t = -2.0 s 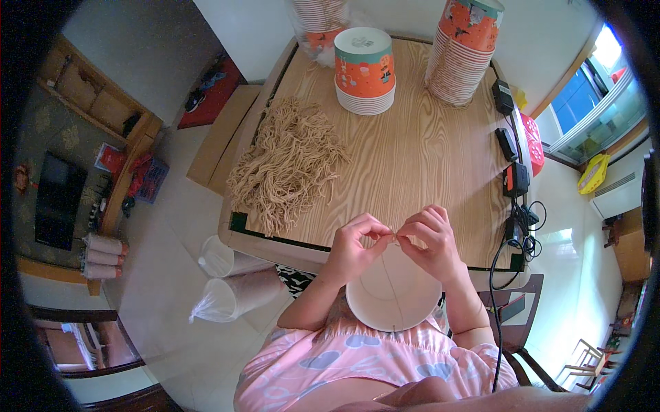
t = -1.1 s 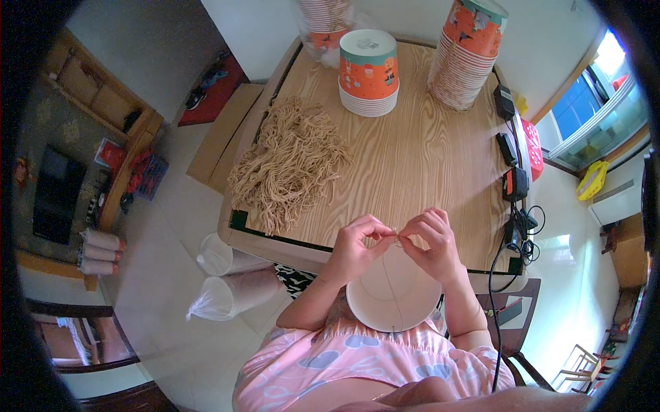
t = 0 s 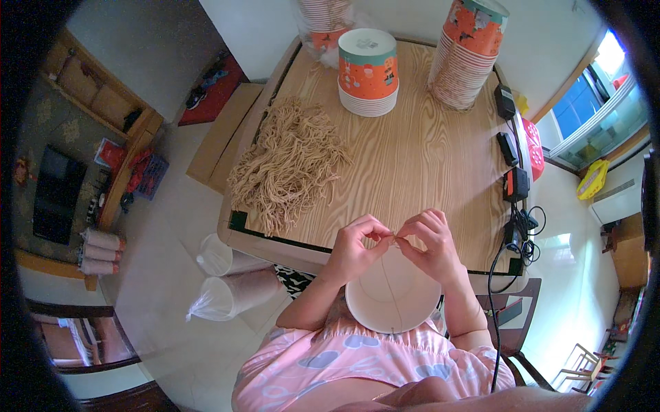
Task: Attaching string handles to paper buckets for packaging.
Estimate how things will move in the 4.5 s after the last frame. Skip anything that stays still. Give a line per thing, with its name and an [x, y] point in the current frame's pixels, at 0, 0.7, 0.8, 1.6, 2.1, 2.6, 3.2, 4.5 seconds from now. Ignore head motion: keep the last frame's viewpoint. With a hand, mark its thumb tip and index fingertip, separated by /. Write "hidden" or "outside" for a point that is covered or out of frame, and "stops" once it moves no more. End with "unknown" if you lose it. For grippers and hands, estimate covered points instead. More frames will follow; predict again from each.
beige string handle: [383, 261] [382, 261] [382, 261] [380, 230] [379, 254] [377, 251] [376, 241] [403, 224]
right hand: [404, 242]/[407, 236] [409, 241]/[411, 234] [408, 241]/[411, 235] [413, 208]/[413, 206] [407, 216]/[404, 213] [399, 218]/[400, 216] [400, 228]/[398, 230] [436, 194]/[438, 189]

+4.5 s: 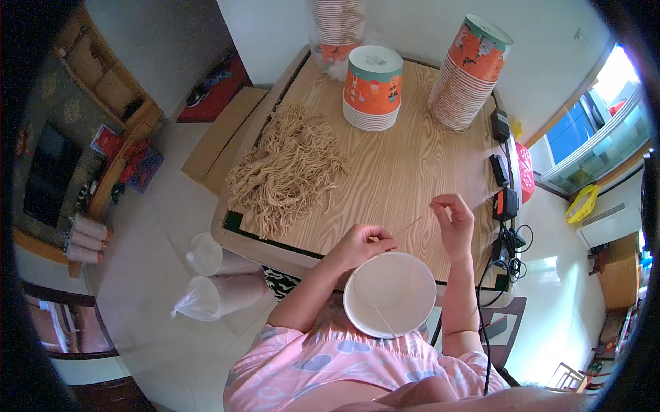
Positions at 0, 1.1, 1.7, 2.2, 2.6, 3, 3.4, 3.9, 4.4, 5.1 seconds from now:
beige string handle: [397, 235] [395, 243] [396, 241] [399, 239] [394, 236] [395, 239] [395, 238] [387, 244] [394, 238] [365, 284]
right hand: [430, 208]/[432, 204] [406, 236]/[410, 242] [413, 229]/[417, 237] [410, 236]/[413, 233] [426, 209]/[423, 222] [406, 224]/[410, 235] [409, 225]/[414, 235] [421, 215]/[423, 229] [411, 228]/[412, 234] [387, 243]/[389, 242]

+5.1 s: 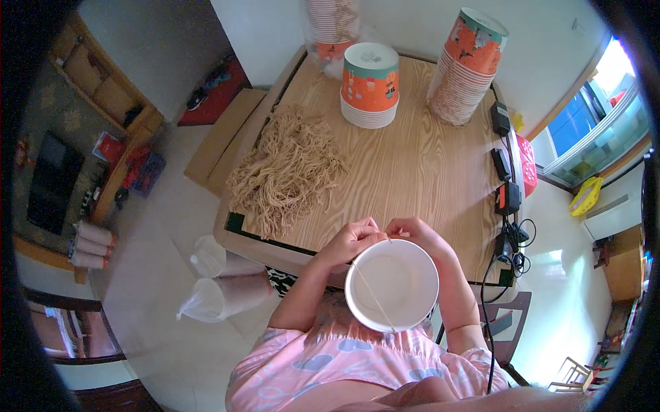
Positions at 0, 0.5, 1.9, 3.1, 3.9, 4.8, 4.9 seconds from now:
beige string handle: [366, 282] [391, 244] [377, 265] [375, 268] [377, 267] [372, 267] [372, 267]

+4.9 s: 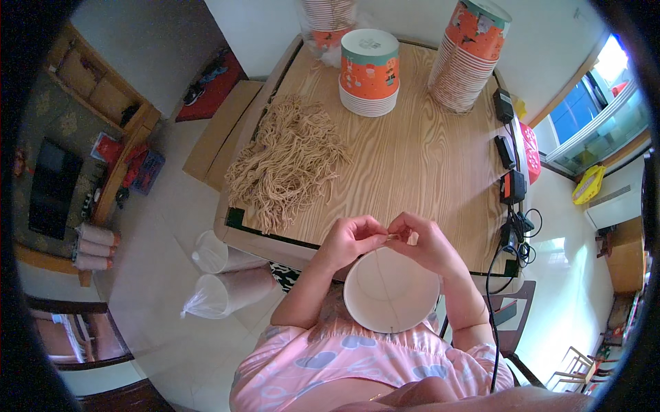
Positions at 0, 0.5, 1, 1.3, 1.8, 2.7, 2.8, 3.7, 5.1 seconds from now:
left hand: [383, 239]/[383, 232] [385, 241]/[386, 225] [384, 231]/[384, 226] [385, 230]/[386, 227] [384, 222]/[380, 227] [378, 216]/[377, 230] [377, 217]/[376, 231] [391, 229]/[393, 221] [385, 230]/[380, 227]
right hand: [394, 239]/[395, 235] [393, 229]/[392, 231] [392, 232]/[395, 232] [391, 234]/[394, 234] [393, 237]/[395, 234] [394, 236]/[391, 234] [393, 236]/[389, 234] [397, 223]/[398, 228] [394, 225]/[394, 223]

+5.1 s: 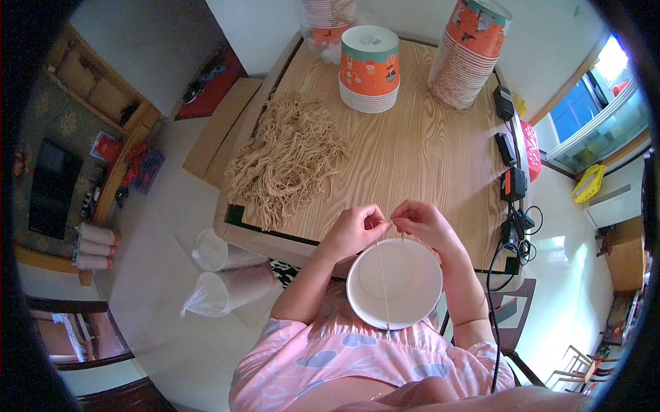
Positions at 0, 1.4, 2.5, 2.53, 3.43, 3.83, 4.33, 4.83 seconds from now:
orange paper bucket with white interior: [394, 284] [391, 287] [394, 271] stops
beige string handle: [379, 257] [373, 261] [370, 271] [370, 271] [403, 258] [402, 258] [401, 260] [387, 246]
left hand: [385, 227]/[380, 224] [385, 224]/[390, 216] [386, 256]/[386, 250] [390, 258]/[390, 252] [398, 248]/[400, 242] [397, 249]/[398, 243] [393, 251]/[395, 246] [380, 243]/[379, 239]
right hand: [395, 221]/[395, 220] [413, 260]/[418, 251] [410, 282]/[416, 273] [410, 282]/[416, 273] [409, 250]/[410, 249] [407, 250]/[408, 249] [405, 256]/[408, 253] [408, 267]/[411, 261]

